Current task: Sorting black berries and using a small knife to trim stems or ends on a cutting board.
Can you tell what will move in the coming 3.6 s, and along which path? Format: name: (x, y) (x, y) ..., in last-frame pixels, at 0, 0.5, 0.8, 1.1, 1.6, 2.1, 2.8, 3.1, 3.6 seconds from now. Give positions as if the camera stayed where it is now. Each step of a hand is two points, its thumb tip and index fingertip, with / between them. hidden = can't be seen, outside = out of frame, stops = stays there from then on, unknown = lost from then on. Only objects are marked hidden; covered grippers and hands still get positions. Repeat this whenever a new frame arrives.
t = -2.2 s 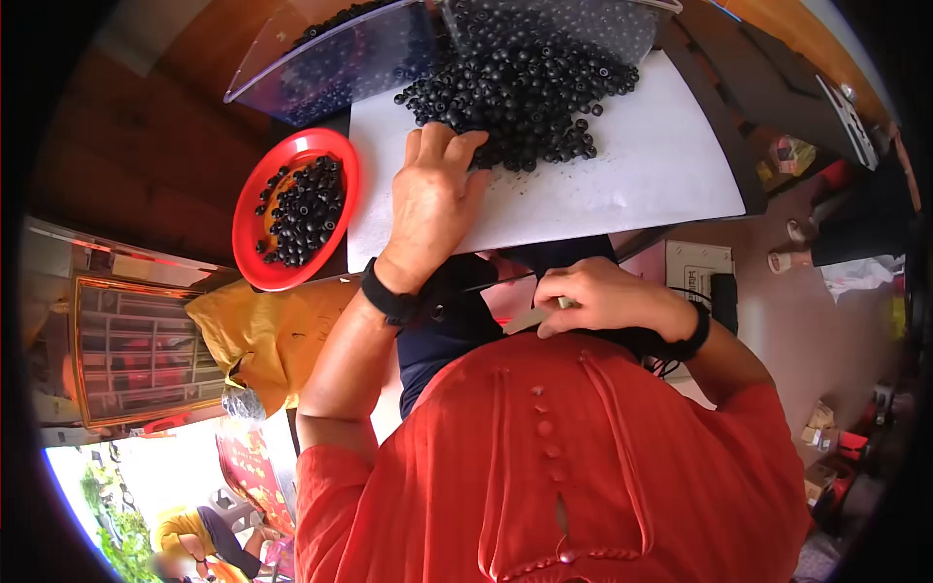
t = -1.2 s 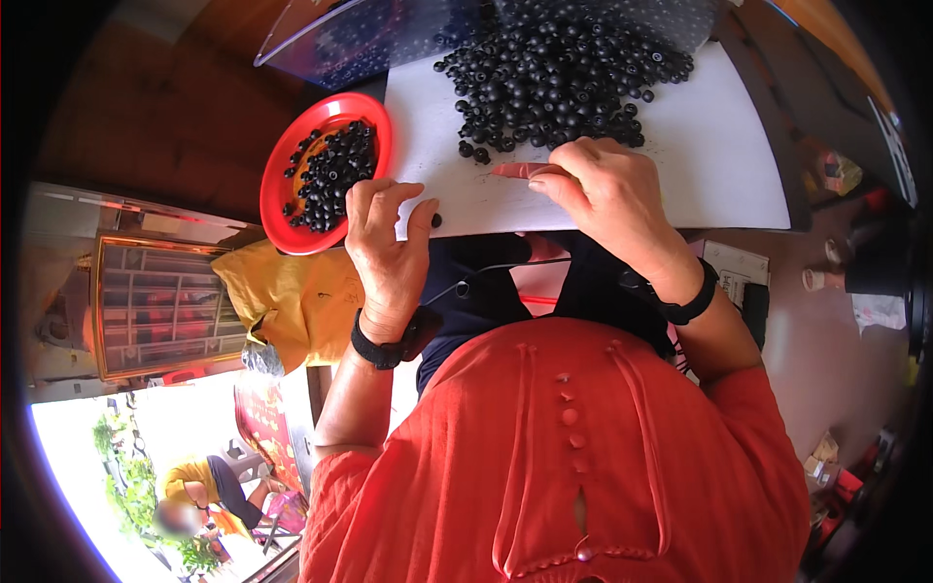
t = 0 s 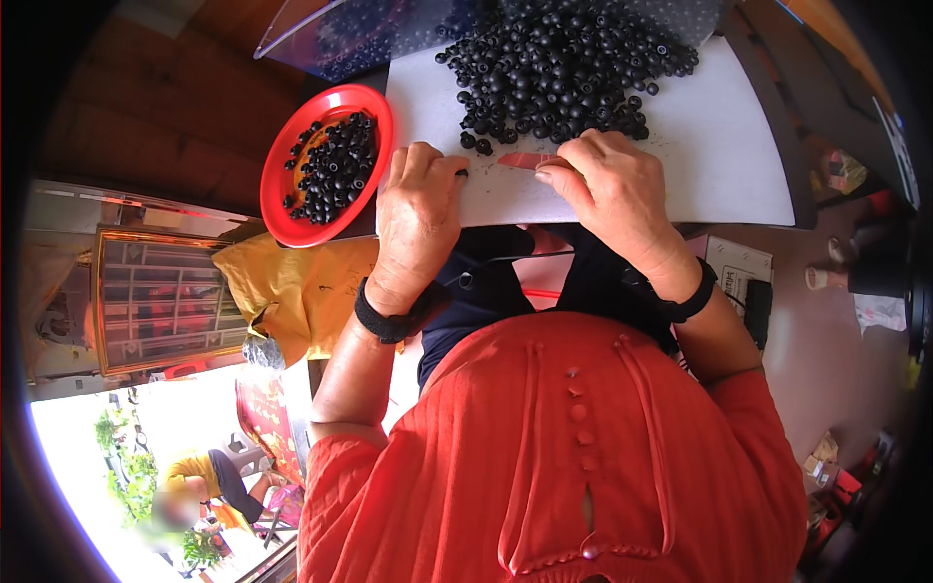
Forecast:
black berry: (462, 173) (491, 156) (499, 149) (498, 153) (497, 156) (496, 162) (491, 157) (399, 148) hidden
left hand: (453, 182)/(461, 166) (483, 162)/(497, 145) (491, 150)/(508, 130) (492, 157)/(508, 133) (493, 161)/(511, 132) (491, 163)/(510, 142) (487, 157)/(507, 137) (394, 157)/(406, 130) (452, 161)/(446, 152)

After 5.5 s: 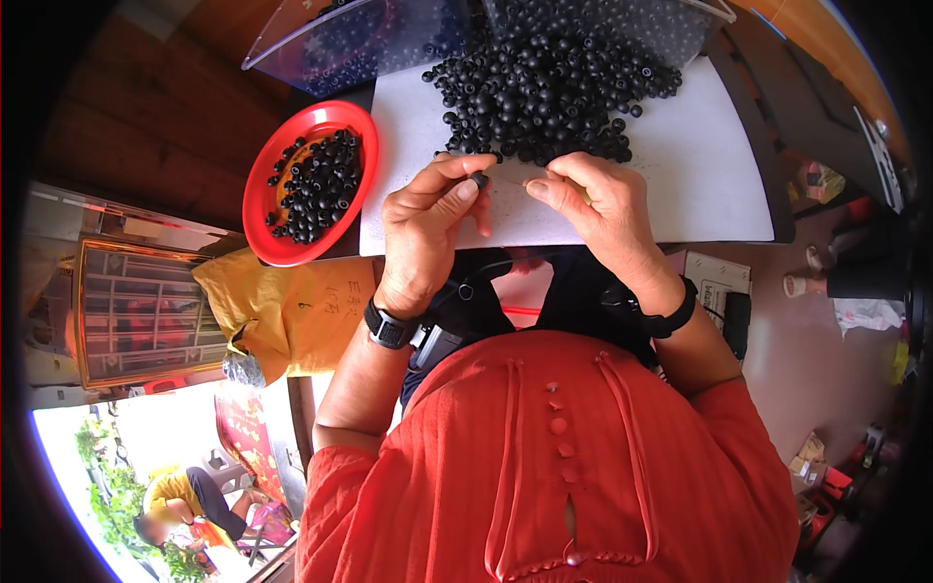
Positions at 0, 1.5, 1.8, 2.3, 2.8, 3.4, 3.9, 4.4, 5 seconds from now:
black berry: (480, 179) (477, 183) (477, 183) (445, 170) hidden hidden hidden hidden hidden
black berry: hidden hidden hidden hidden (444, 159) (469, 178) (479, 176) stops
left hand: (474, 183)/(490, 161) (472, 183)/(492, 165) (471, 181)/(492, 165) (429, 174)/(443, 151) (398, 176)/(401, 155) (463, 187)/(467, 174) (473, 179)/(484, 159) (473, 180)/(489, 158) (474, 181)/(493, 158)

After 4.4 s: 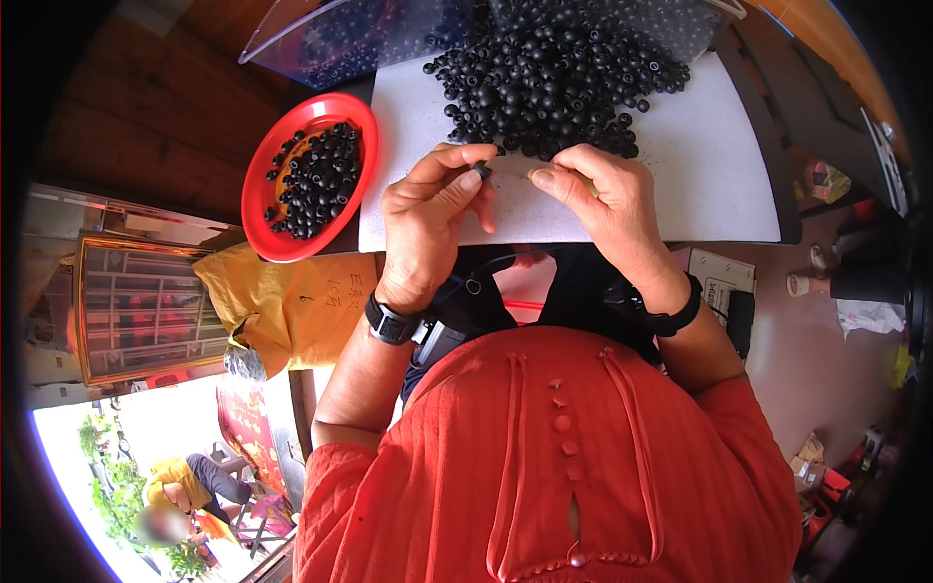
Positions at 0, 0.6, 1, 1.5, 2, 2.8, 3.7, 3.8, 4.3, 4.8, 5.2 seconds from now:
small knife: (529, 169) (529, 169) (524, 170) (538, 168) (550, 160) (550, 159) (533, 154) (518, 157) (511, 160) stops
black berry: hidden hidden hidden hidden hidden (499, 171) (462, 167) stops
left hand: (475, 174)/(491, 152) (476, 176)/(496, 152) (473, 178)/(494, 157) (319, 167)/(320, 142) (341, 169)/(333, 161) (492, 181)/(491, 167) (457, 178)/(460, 163) (457, 177)/(460, 164) (463, 169)/(476, 154) (459, 170)/(475, 142) (460, 173)/(478, 143)
right hand: (538, 171)/(557, 178) (537, 174)/(558, 181) (531, 177)/(553, 181) (552, 173)/(560, 172) (566, 166)/(569, 166) (568, 166)/(570, 162) (549, 163)/(558, 168) (534, 165)/(546, 170) (523, 163)/(541, 175) stops

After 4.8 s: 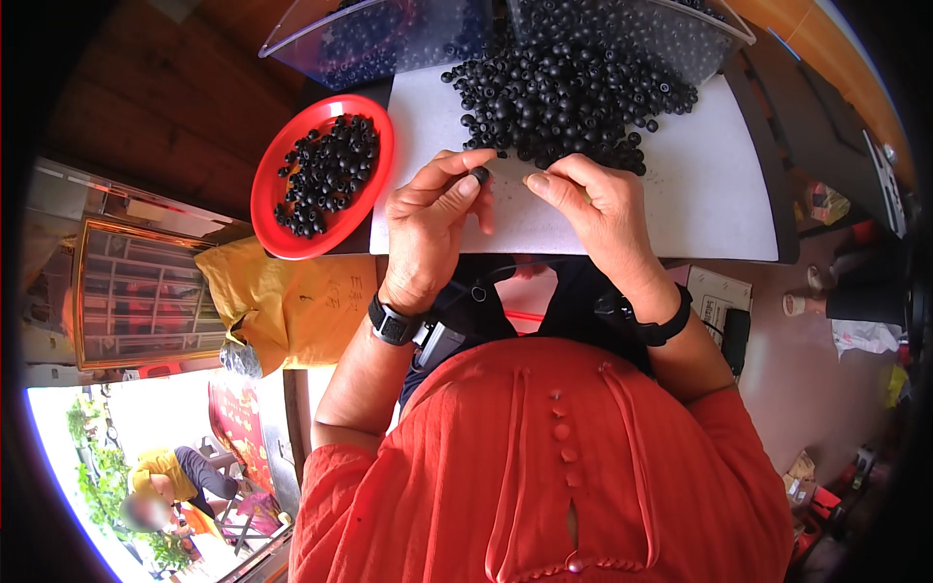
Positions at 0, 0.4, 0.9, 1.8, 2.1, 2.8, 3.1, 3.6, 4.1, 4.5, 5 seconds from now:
small knife: (523, 173) (522, 175) (520, 178) (521, 186) (551, 173) (565, 159) (563, 164) (557, 165) (551, 165) (523, 179) (523, 179)
black berry: (480, 175) (479, 177) (476, 178) (484, 179) (396, 164) hidden hidden hidden hidden hidden hidden
black berry: hidden hidden hidden hidden hidden (500, 155) (491, 177) (481, 182) stops
left hand: (472, 180)/(490, 153) (473, 182)/(492, 154) (471, 181)/(491, 157) (485, 189)/(502, 165) (396, 176)/(403, 147) (492, 167)/(496, 148) (493, 187)/(493, 176) (466, 199)/(464, 176) (479, 187)/(480, 171) (469, 187)/(487, 162) (470, 184)/(491, 160)
right hand: (533, 177)/(551, 190) (531, 180)/(551, 196) (527, 184)/(554, 198) (533, 193)/(552, 198) (559, 180)/(567, 182) (578, 170)/(577, 168) (578, 174)/(577, 174) (571, 175)/(573, 174) (565, 174)/(567, 173) (535, 184)/(548, 191) (533, 181)/(549, 192)

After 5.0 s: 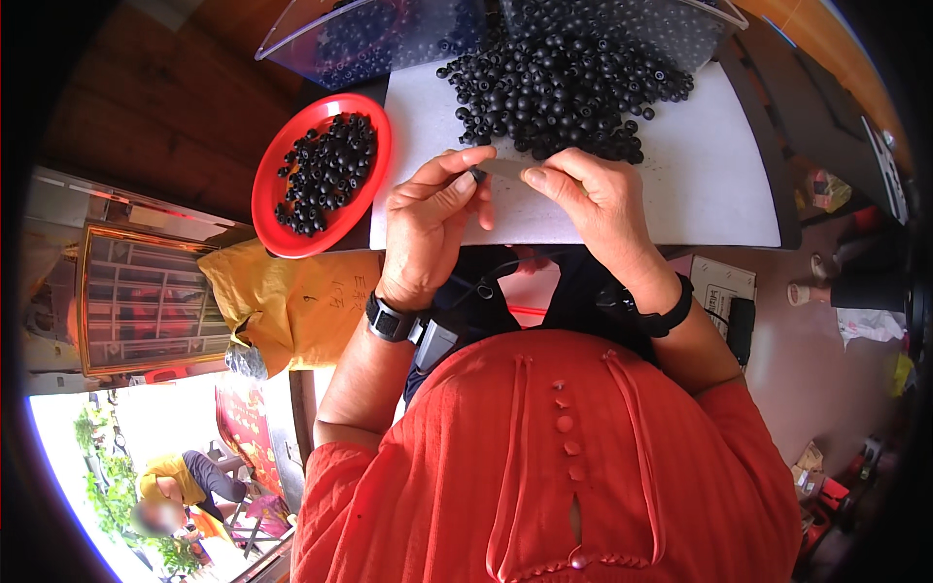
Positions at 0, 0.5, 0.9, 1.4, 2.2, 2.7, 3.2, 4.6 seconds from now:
small knife: (520, 171) (515, 174) (530, 166) (550, 157) (539, 157) (524, 165) stops
black berry: (477, 175) (478, 177) (454, 169) hidden hidden hidden hidden hidden
black berry: hidden hidden hidden hidden (456, 148) (476, 173) hidden (478, 171)
left hand: (468, 177)/(488, 152) (467, 177)/(487, 157) (435, 173)/(448, 149) (433, 157)/(441, 141) (455, 158)/(455, 145) (468, 179)/(473, 167) (468, 181)/(472, 168) (473, 176)/(491, 149)
right hand: (531, 171)/(547, 183) (526, 177)/(550, 187) (544, 170)/(553, 177) (567, 166)/(567, 164) (557, 163)/(559, 166) (541, 166)/(550, 172) (541, 165)/(551, 173) (533, 168)/(551, 184)

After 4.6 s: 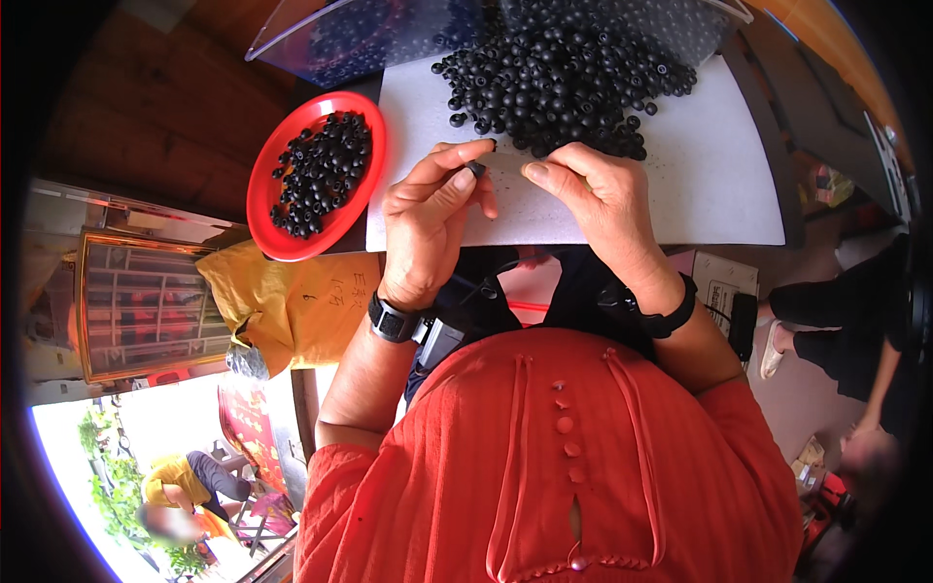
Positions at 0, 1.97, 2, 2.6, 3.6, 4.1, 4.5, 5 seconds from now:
small knife: (520, 168) (522, 169) (521, 168) (522, 169) (556, 150) (553, 155) (547, 159) (545, 160)
black berry: (493, 144) (493, 144) (493, 144) (493, 144) (493, 144) (487, 163) (457, 163) (453, 160)
left hand: (470, 174)/(489, 146) (469, 175)/(487, 148) (468, 176)/(487, 149) (469, 175)/(486, 150) (352, 167)/(353, 149) (476, 172)/(486, 152) (467, 172)/(453, 160) (455, 170)/(439, 157)
right hand: (532, 165)/(552, 181) (529, 171)/(556, 187) (530, 170)/(556, 187) (533, 170)/(559, 188) (573, 155)/(571, 159) (572, 162)/(573, 166) (565, 165)/(567, 166) (561, 165)/(565, 167)

